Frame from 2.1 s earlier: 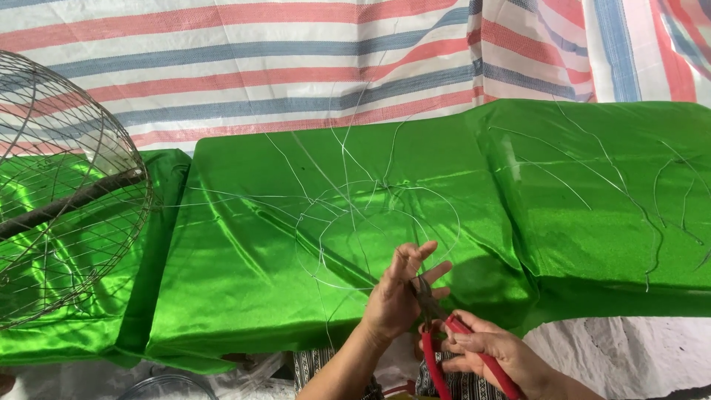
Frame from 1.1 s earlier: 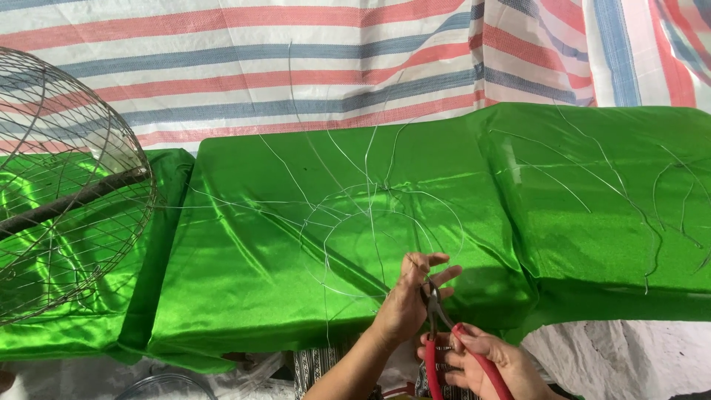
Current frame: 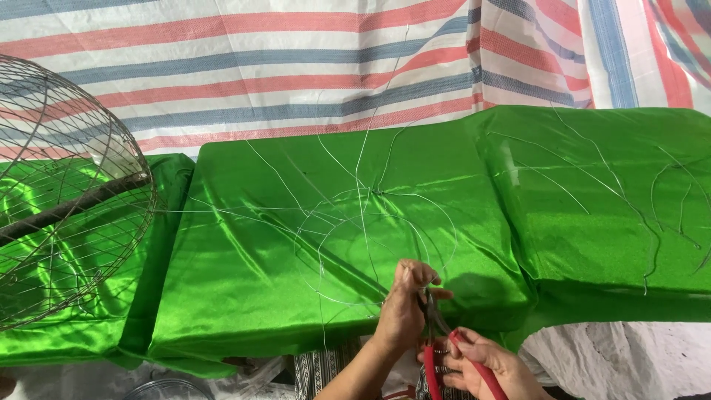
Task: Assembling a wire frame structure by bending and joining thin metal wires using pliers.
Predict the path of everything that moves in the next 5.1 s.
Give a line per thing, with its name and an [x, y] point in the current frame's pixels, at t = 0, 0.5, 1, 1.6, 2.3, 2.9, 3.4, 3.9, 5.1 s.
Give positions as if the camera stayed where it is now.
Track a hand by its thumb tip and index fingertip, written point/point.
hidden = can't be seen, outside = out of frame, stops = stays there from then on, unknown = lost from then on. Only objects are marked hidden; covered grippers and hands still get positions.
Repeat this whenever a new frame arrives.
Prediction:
left hand: [408, 272]/[421, 282] [406, 275]/[421, 285] [408, 273]/[420, 285] [408, 274]/[418, 276] [393, 274]/[407, 294] [387, 273]/[408, 287] [394, 276]/[417, 283] [402, 276]/[418, 290] [397, 275]/[413, 287]
right hand: [462, 346]/[452, 349] [463, 343]/[453, 348] [466, 353]/[457, 352] [457, 348]/[438, 336] [451, 363]/[450, 337] [450, 362]/[436, 343] [463, 361]/[453, 341] [454, 354]/[434, 343] [455, 353]/[438, 345]

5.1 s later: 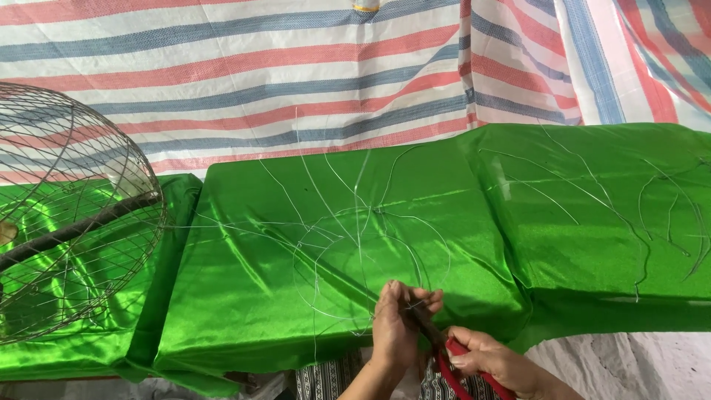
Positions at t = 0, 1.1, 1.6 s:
red-handled pliers: [444, 350] [451, 329] [452, 313]
right hand: [449, 358]/[434, 352] [455, 350]/[451, 347] [463, 327]/[453, 328]

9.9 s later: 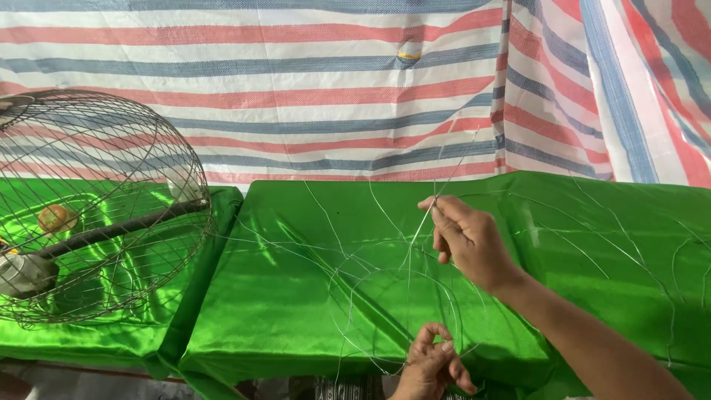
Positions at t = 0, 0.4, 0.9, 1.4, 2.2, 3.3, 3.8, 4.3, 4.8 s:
round thin wire frame: [404, 298] [400, 295] [400, 295] [398, 298] [395, 296] [410, 299] [416, 287] [414, 277] [400, 279]
left hand: [455, 345]/[450, 336] [451, 336]/[458, 339] [452, 334]/[459, 341] [446, 332]/[451, 337] [320, 332]/[319, 330] [371, 294]/[349, 286] [376, 278]/[360, 260] [352, 263]/[343, 244] [341, 263]/[348, 237]
right hand: [435, 217]/[419, 209] [432, 225]/[415, 215] [419, 237]/[405, 229] [401, 239]/[383, 211] [436, 261]/[427, 236] [459, 281]/[473, 272] [465, 278]/[483, 258] [462, 269]/[469, 255] [420, 273]/[435, 252]

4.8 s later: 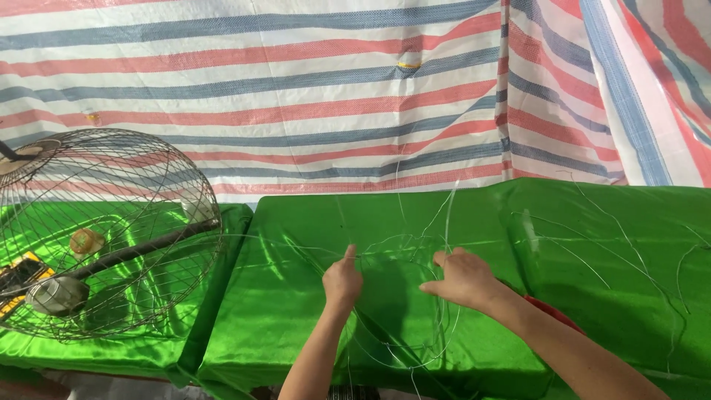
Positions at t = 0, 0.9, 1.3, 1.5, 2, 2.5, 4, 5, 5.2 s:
round thin wire frame: [402, 293] [400, 297] [397, 293] [397, 296] [394, 298] [390, 300] [387, 304] [386, 288] [383, 290]
left hand: [346, 278]/[352, 251] [357, 274]/[356, 258] [360, 256]/[354, 260] [357, 255]/[354, 260] [350, 255]/[351, 259] [343, 254]/[347, 254] [322, 364]/[339, 352] [354, 357]/[357, 341] [365, 367]/[360, 347]
right hand: [419, 289]/[435, 267] [456, 295]/[441, 296] [425, 288]/[418, 286] [406, 280]/[408, 276] [433, 297]/[416, 282] [428, 289]/[415, 262] [425, 293]/[411, 261] [408, 298]/[398, 269] [404, 295]/[394, 267]

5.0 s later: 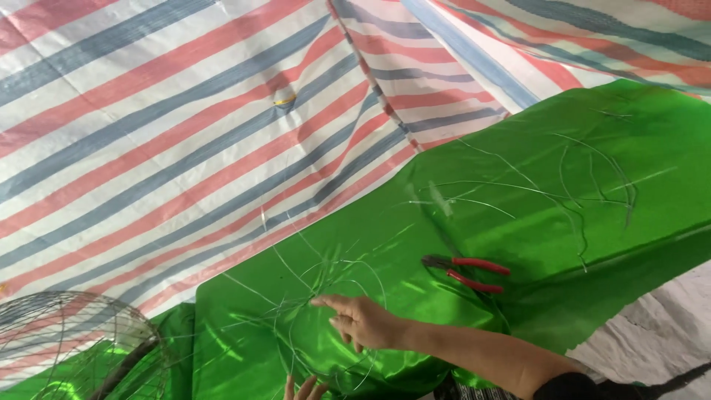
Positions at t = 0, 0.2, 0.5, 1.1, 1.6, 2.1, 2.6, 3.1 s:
round thin wire frame: [328, 317] [327, 320] [324, 329] [319, 332] [320, 326] stops
left hand: [336, 394]/[332, 378] [349, 398]/[339, 380] outside outside [296, 393]/[307, 374] [317, 393]/[318, 371] [334, 384]/[335, 387] [313, 383]/[328, 382]
right hand: [332, 322]/[314, 300] [329, 322]/[312, 300] [324, 337]/[306, 316] [333, 372]/[319, 340] [324, 376]/[309, 346] outside/[309, 357] [335, 379]/[325, 351] [332, 368]/[320, 355]

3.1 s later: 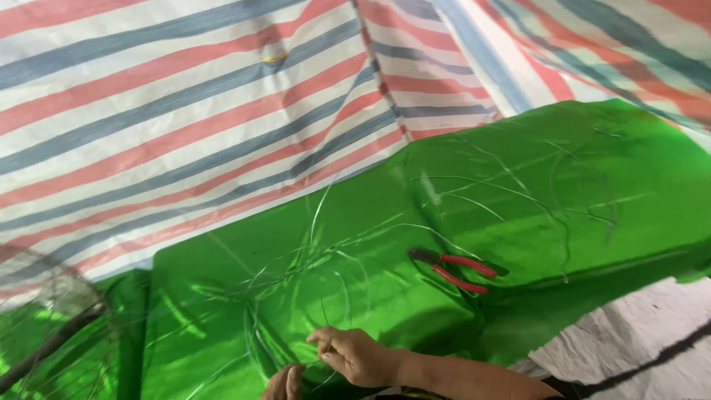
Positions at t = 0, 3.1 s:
round thin wire frame: [307, 309] [309, 324]
left hand: [295, 369]/[308, 366] outside
right hand: [321, 358]/[309, 343] [522, 223]/[504, 209]

